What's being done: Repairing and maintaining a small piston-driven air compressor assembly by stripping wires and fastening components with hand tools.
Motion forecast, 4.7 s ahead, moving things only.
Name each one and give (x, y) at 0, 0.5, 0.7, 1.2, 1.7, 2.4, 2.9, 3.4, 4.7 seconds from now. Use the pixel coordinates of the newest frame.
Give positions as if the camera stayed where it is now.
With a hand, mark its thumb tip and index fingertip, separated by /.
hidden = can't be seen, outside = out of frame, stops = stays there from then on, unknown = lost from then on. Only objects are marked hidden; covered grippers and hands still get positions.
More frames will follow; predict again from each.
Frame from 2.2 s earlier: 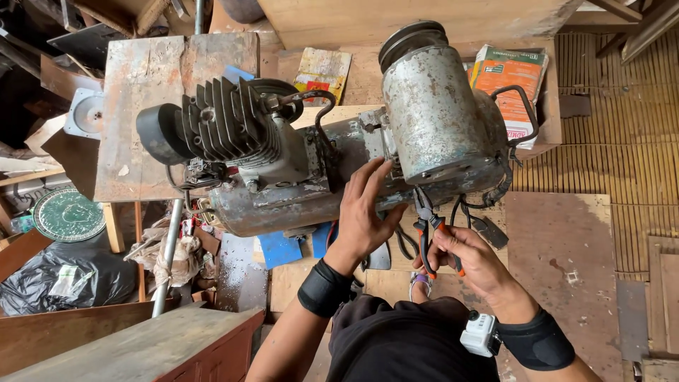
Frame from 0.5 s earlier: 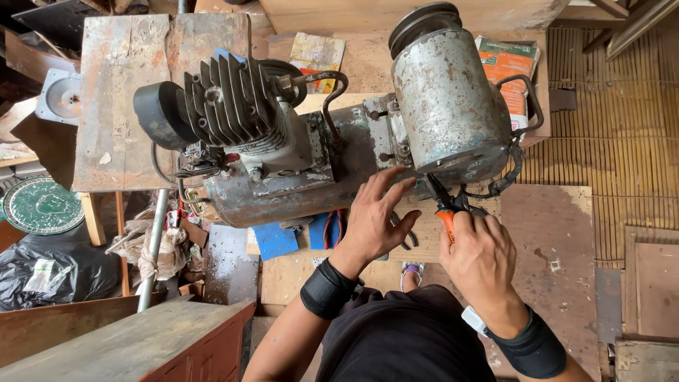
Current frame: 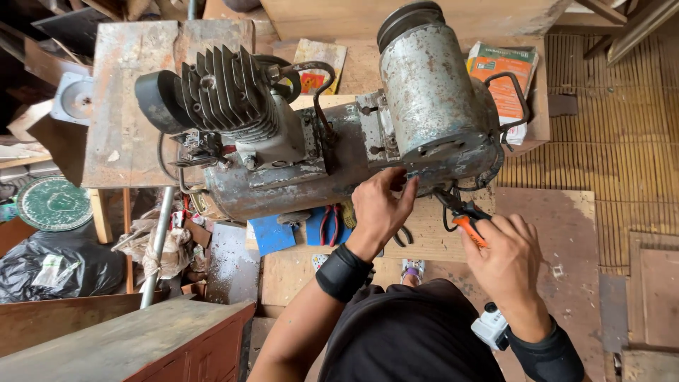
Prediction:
orange and black pliers: (463, 215) (499, 226) (488, 223) (482, 212) (474, 209) (468, 207) (466, 211) stops
left hand: (414, 176)/(407, 168) (399, 168)/(404, 176) (393, 167)/(402, 174) (406, 167)/(398, 175) (405, 173)/(415, 184) (399, 170)/(396, 184) (398, 172)/(394, 181) (394, 169)/(397, 185) (395, 169)/(394, 178)
right hand: (465, 233)/(475, 232) (497, 241)/(506, 240) (489, 236)/(494, 239) (482, 225)/(490, 237) (472, 221)/(480, 227) (467, 220)/(478, 231) (465, 225)/(476, 235) (464, 225)/(472, 232) (465, 228)/(471, 232)

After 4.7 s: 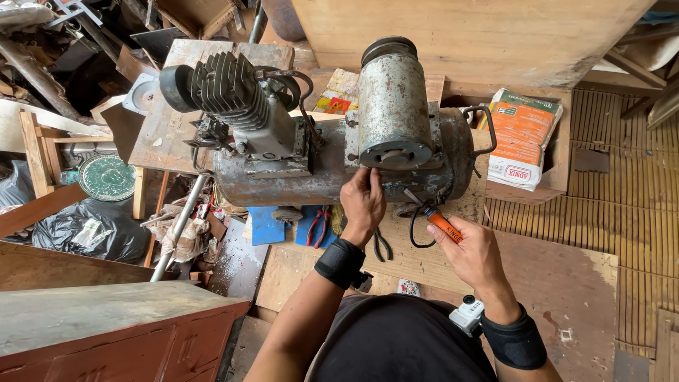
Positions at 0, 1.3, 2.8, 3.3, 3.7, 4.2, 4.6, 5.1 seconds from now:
left hand: (376, 168)/(377, 178) (373, 171)/(371, 179) (378, 171)/(376, 178) (373, 173)/(371, 180) (375, 167)/(381, 183) (375, 170)/(375, 180) (373, 164)/(365, 171) (377, 153)/(370, 156)

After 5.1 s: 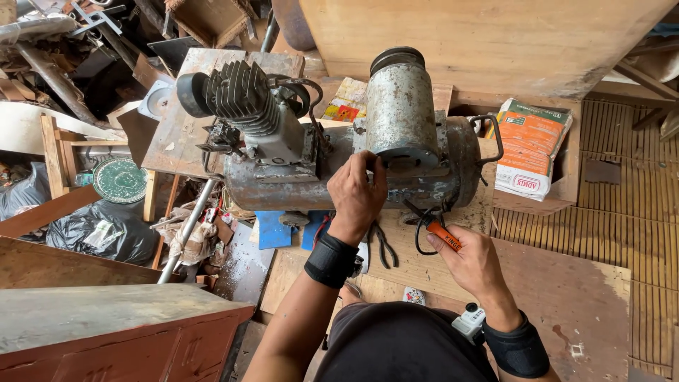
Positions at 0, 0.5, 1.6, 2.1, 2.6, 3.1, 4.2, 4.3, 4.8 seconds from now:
orange and black pliers: (434, 226) (418, 216) (402, 205) (410, 202) (394, 196) (399, 203) (402, 202) (401, 201) (425, 231)
left hand: (380, 157)/(373, 160) (377, 177)/(371, 172) (373, 198)/(368, 158) (371, 198)/(370, 159) (370, 194)/(369, 166) (361, 197)/(364, 170) (356, 193)/(360, 182) stops
right hand: (430, 237)/(438, 240) (422, 225)/(416, 232) (409, 227)/(400, 225) (419, 223)/(410, 223) (388, 213)/(387, 216) (413, 219)/(398, 220) (411, 211)/(402, 218) (402, 212)/(398, 217) (424, 240)/(418, 243)

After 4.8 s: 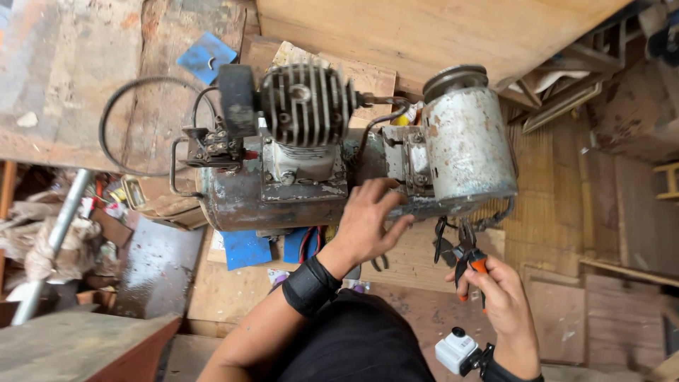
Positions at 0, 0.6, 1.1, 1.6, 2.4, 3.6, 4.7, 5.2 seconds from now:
orange and black pliers: (470, 258) (478, 258) (496, 260) (499, 262) (477, 278) (427, 243) (347, 238) (338, 226)
left hand: (411, 222)/(398, 205) (422, 195)/(420, 165) (413, 175)/(403, 178) (400, 199)/(394, 173) (335, 287)/(324, 271) (293, 263)/(282, 252) (283, 212)/(254, 175) (282, 214)/(263, 172)
right hand: (473, 269)/(461, 269) (479, 267)/(469, 272) (498, 274)/(488, 275) (502, 276)/(492, 276) (477, 294)/(471, 293) (432, 262)/(433, 259) (359, 248)/(345, 256) (357, 236)/(359, 255)

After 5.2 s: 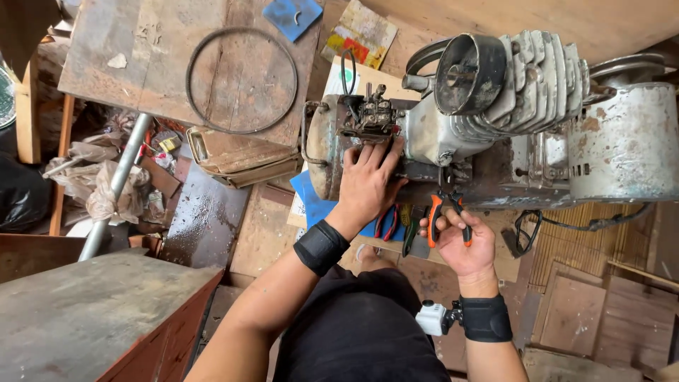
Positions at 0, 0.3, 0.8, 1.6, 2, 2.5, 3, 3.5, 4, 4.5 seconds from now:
orange and black pliers: (447, 202) (446, 204) (452, 203) (451, 202) (454, 207) (454, 207) (457, 206) (459, 209) (455, 208) (476, 216)
right hand: (469, 214)/(467, 232) (466, 218)/(466, 233) (469, 216)/(468, 231) (454, 223)/(437, 210) (451, 228)/(441, 215) (449, 228)/(440, 216) (455, 229)/(442, 215) (454, 227)/(442, 214) (453, 228)/(440, 212) (474, 233)/(455, 214)

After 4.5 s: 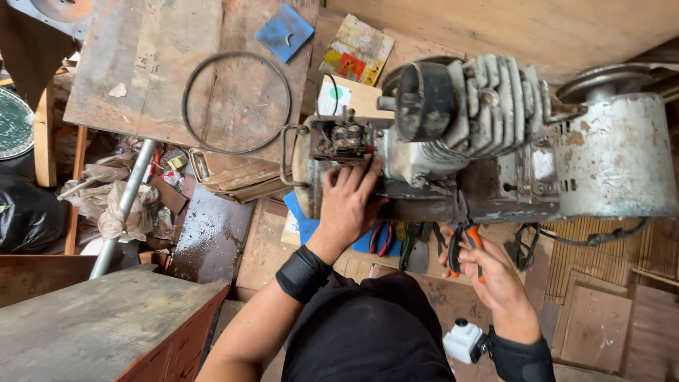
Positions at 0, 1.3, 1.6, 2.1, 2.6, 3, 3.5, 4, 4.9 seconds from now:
orange and black pliers: (465, 231) (453, 207) (461, 205) (458, 209) (460, 207) (456, 205) (454, 204) (451, 204) (452, 212)
left hand: (385, 203)/(379, 158) (380, 199)/(373, 155) (379, 196)/(371, 154) (380, 195)/(374, 153) (381, 199)/(377, 154) (378, 189)/(377, 162) (374, 175)/(369, 169) (377, 172)/(370, 171) (341, 170)/(342, 183)
right hand: (463, 249)/(445, 230) (463, 199)/(436, 211) (470, 190)/(440, 215) (468, 185)/(445, 212) (468, 190)/(444, 215) (468, 189)/(439, 213) (467, 190)/(439, 213) (463, 192)/(436, 216) (461, 196)/(441, 219)

